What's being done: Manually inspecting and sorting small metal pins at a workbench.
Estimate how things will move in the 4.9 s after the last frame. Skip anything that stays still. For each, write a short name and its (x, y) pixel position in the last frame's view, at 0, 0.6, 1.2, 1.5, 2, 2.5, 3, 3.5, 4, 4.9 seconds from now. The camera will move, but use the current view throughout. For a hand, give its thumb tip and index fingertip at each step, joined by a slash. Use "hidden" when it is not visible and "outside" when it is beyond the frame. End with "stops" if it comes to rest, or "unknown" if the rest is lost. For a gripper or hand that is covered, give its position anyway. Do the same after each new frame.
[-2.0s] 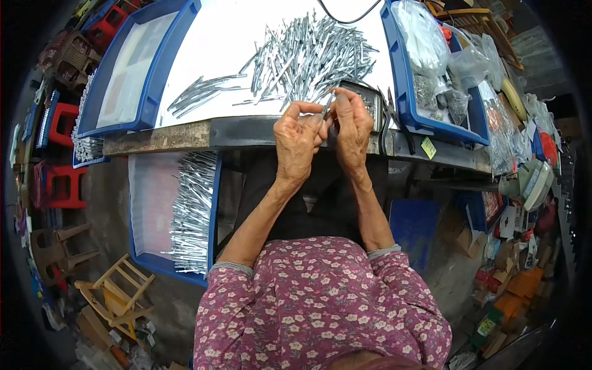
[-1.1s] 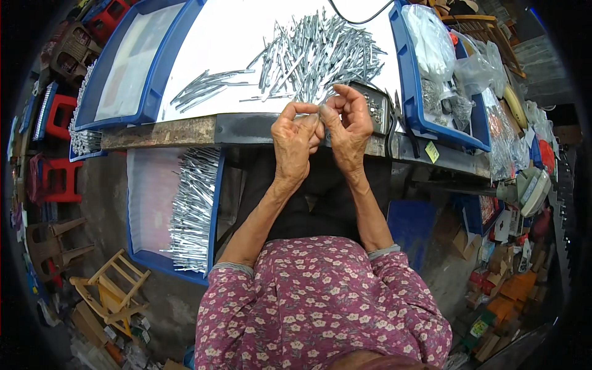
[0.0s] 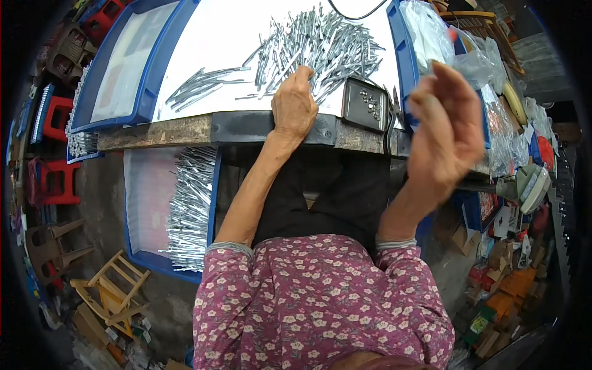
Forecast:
slim silver metal pin: hidden hidden hidden outside (133, 23) (141, 48) (102, 67) (311, 90) (305, 92) (308, 88)
left hand: (306, 87)/(309, 78) (280, 140)/outside unknown

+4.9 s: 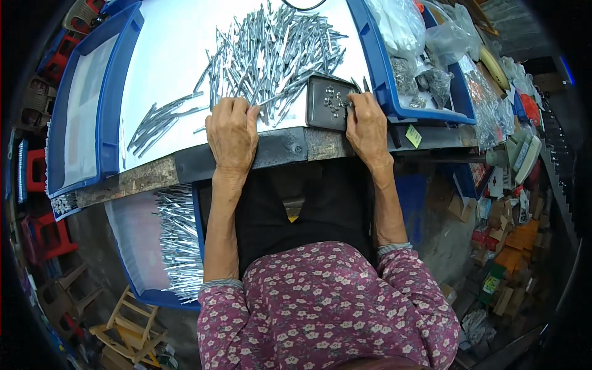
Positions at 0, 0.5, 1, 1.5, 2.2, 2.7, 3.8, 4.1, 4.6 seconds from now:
slim silver metal pin: hidden hidden hidden hidden (195, 111) (196, 100) (282, 135) (285, 137) (288, 131)
left hand: (254, 111)/(247, 111) (255, 111)/(246, 113) (252, 112)/(246, 112) (256, 117)/(249, 113) (184, 115)/(187, 108) (188, 103)/(188, 102) (283, 124)/(280, 110) (288, 129)/(290, 116) (289, 133)/(290, 121)
right hand: (354, 106)/(352, 97) (355, 102)/(354, 95) (334, 106)/(336, 102) (336, 104)/(339, 101) (336, 104)/(339, 106) (339, 106)/(340, 102) (322, 110)/(325, 103) (307, 115)/(312, 106) (301, 117)/(303, 108)

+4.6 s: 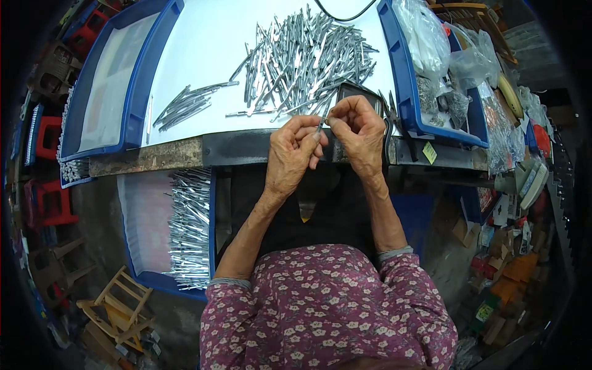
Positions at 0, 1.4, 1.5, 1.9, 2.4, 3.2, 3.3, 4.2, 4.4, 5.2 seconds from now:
slim silver metal pin: (318, 130) (320, 127) (320, 127) (319, 125) (316, 126) (324, 129) (326, 127) (328, 121) stops
left hand: (319, 133)/(321, 122) (316, 138)/(314, 135) (316, 138)/(314, 135) (314, 138)/(311, 137) (309, 136)/(311, 135) (317, 138)/(318, 133) (319, 137)/(321, 131) (318, 134)/(322, 129) (318, 135)/(323, 131) (320, 129)/(321, 123)
right hand: (332, 119)/(335, 111) (327, 128)/(336, 126) (327, 129)/(335, 126) (325, 127)/(332, 122) (331, 126)/(330, 109) (333, 114)/(331, 117) (336, 112)/(333, 115) (349, 115)/(351, 111) (349, 114)/(351, 111) (330, 127)/(335, 119)

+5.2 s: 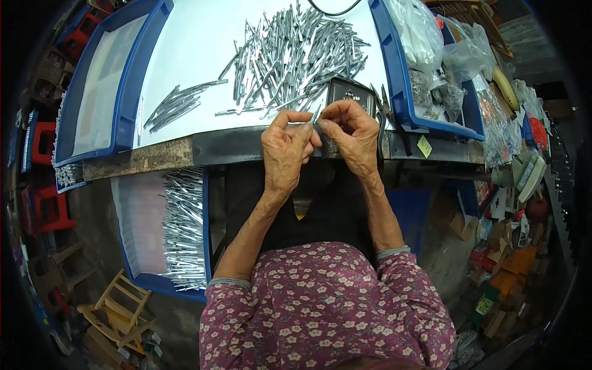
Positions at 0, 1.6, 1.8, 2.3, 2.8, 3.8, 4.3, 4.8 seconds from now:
slim silver metal pin: (314, 117) (311, 111) (310, 109) (310, 107) (313, 101) (315, 103) (297, 77) hidden
left hand: (310, 125)/(311, 118) (306, 121)/(309, 116) (305, 119)/(307, 114) (305, 113)/(308, 109) (306, 111)/(310, 107) (309, 111)/(313, 109) (300, 81)/(303, 76) (279, 66)/(286, 54)
right hand: (321, 122)/(325, 114) (318, 114)/(323, 95) (316, 111)/(321, 96) (314, 107)/(317, 98) (323, 98)/(319, 91) (319, 102)/(319, 110) (329, 94)/(328, 94) (353, 114)/(354, 109)

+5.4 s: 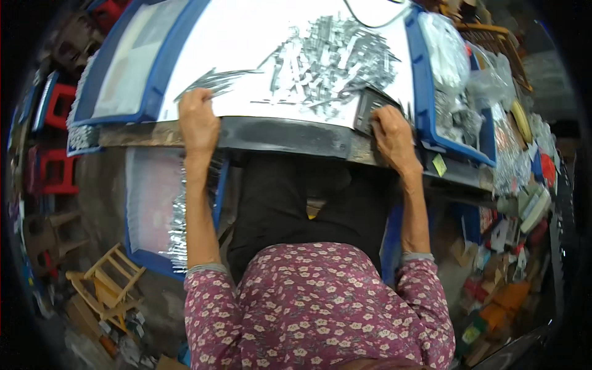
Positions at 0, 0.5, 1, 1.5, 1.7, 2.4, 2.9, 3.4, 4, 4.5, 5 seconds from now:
slim silver metal pin: hidden hidden hidden (309, 87) (318, 100) (331, 120) (345, 118) stops
left hand: (206, 99)/(210, 94) (214, 96)/(213, 92) (222, 91)/(219, 89) (293, 93)/(299, 87) (297, 93)/(311, 92) (342, 114)/(341, 116) (344, 121)/(342, 110) (345, 125)/(347, 116) (345, 126)/(344, 117) (343, 129)/(343, 124) (344, 130)/(343, 126)
right hand: (377, 121)/(379, 118) (378, 116)/(381, 115) (385, 111)/(382, 109) (375, 110)/(372, 109) (371, 114)/(368, 114) (368, 120)/(368, 114) (363, 115)/(365, 109) (360, 116)/(363, 112) (359, 116)/(362, 113) (358, 119)/(363, 117) (358, 121)/(362, 119)

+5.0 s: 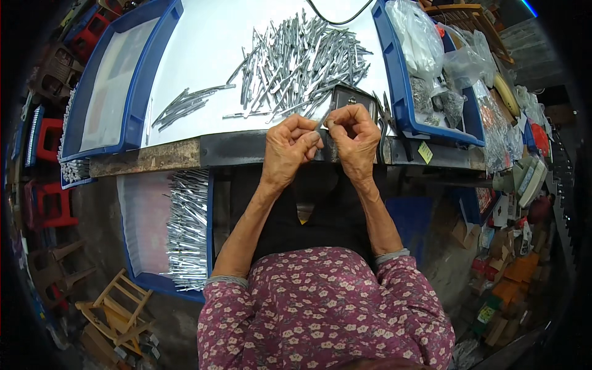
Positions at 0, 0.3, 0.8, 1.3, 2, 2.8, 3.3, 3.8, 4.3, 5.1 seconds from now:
slim silver metal pin: (321, 121) (322, 120) (322, 118) (316, 122) (314, 120) (312, 119) (312, 120) (316, 121) (311, 119) (304, 111)
left hand: (318, 133)/(318, 128) (315, 133)/(317, 127) (312, 130)/(315, 127) (315, 130)/(314, 126) (309, 131)/(313, 124) (308, 129)/(311, 122) (308, 128)/(310, 123) (307, 130)/(309, 123) (308, 128)/(308, 120) (294, 122)/(300, 117)
right hand: (331, 122)/(336, 118) (330, 119)/(336, 117) (339, 120)/(339, 107) (361, 111)/(361, 107) (350, 109)/(356, 107) (321, 123)/(324, 118) (317, 125)/(322, 117) (320, 125)/(330, 110) (318, 119)/(329, 102) (314, 108)/(311, 100)

